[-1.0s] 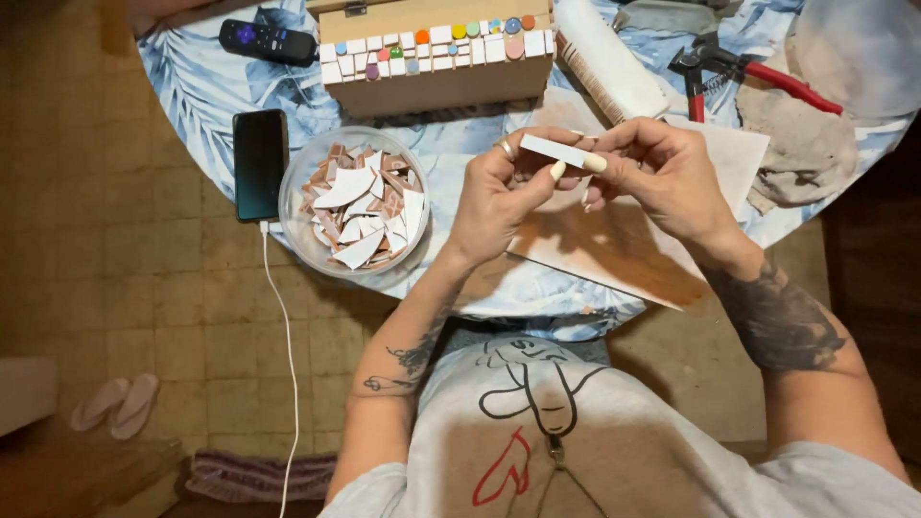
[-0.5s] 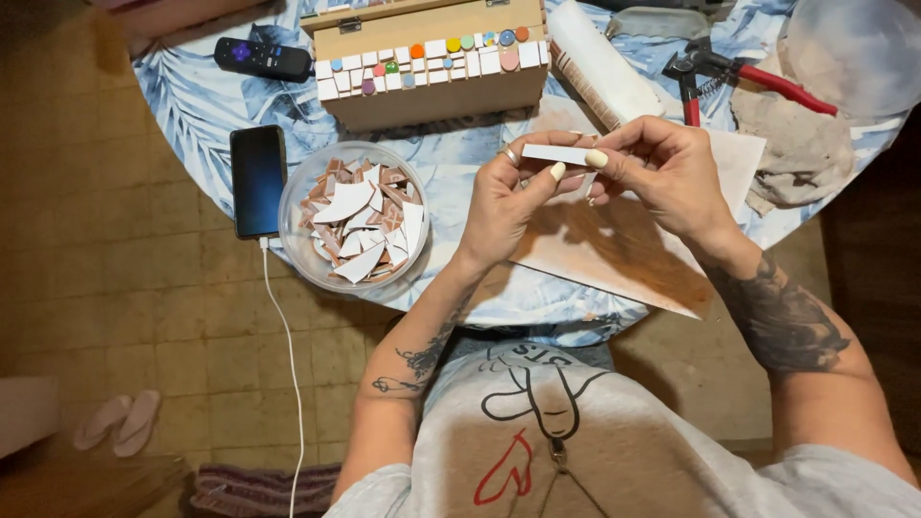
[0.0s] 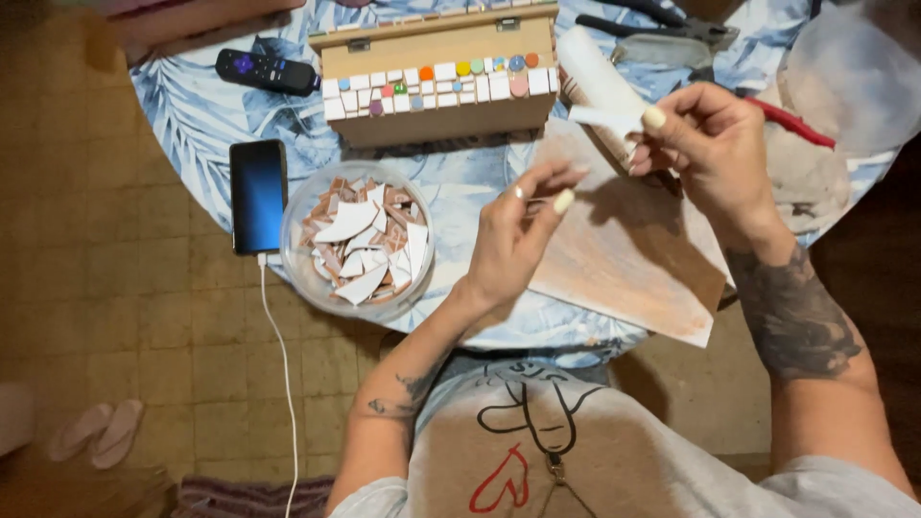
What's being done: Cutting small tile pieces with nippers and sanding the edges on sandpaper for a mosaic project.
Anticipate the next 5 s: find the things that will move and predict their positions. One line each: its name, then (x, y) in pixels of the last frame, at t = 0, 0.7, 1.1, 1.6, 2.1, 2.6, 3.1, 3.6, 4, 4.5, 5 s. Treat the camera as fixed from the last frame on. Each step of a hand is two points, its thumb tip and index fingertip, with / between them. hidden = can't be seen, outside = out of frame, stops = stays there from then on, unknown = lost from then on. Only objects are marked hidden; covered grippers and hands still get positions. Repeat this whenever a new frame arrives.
narrow white tile strip: (607, 119) (572, 41) (574, 37) (586, 152) (584, 246) (546, 267) (566, 253) (598, 259) (525, 236) (494, 230) (489, 232)
red-handled tile nippers: (763, 111) (763, 111) (763, 111) (763, 111) (763, 111) (729, 105) (810, 100) (876, 212) (661, 221) (574, 197) (567, 215)
left hand: (566, 199)/(568, 159) (529, 181)/(536, 170) (521, 183)/(530, 170) (567, 195)/(540, 132) (568, 242)/(569, 256) (531, 273)/(541, 264) (557, 262)/(558, 259) (587, 263)/(590, 263) (517, 240)/(535, 234) (481, 231)/(498, 241) (480, 232)/(494, 247)
right hand: (646, 119)/(648, 117) (604, 26)/(604, 33) (607, 20)/(605, 27) (634, 136)/(623, 135) (744, 133)/(741, 132) (681, 143)/(775, 102) (822, 95)/(864, 70) (873, 263)/(809, 201) (635, 247)/(625, 213) (612, 225)/(591, 196) (607, 242)/(581, 201)

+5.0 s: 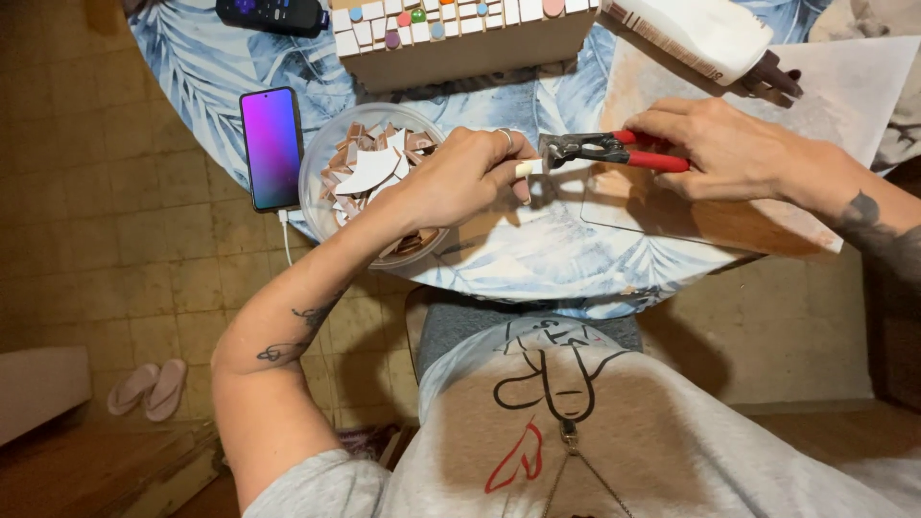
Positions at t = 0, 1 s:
red-handled tile nippers: (613, 150) (628, 136)
right hand: (660, 177)/(630, 132) (669, 155)/(649, 130)

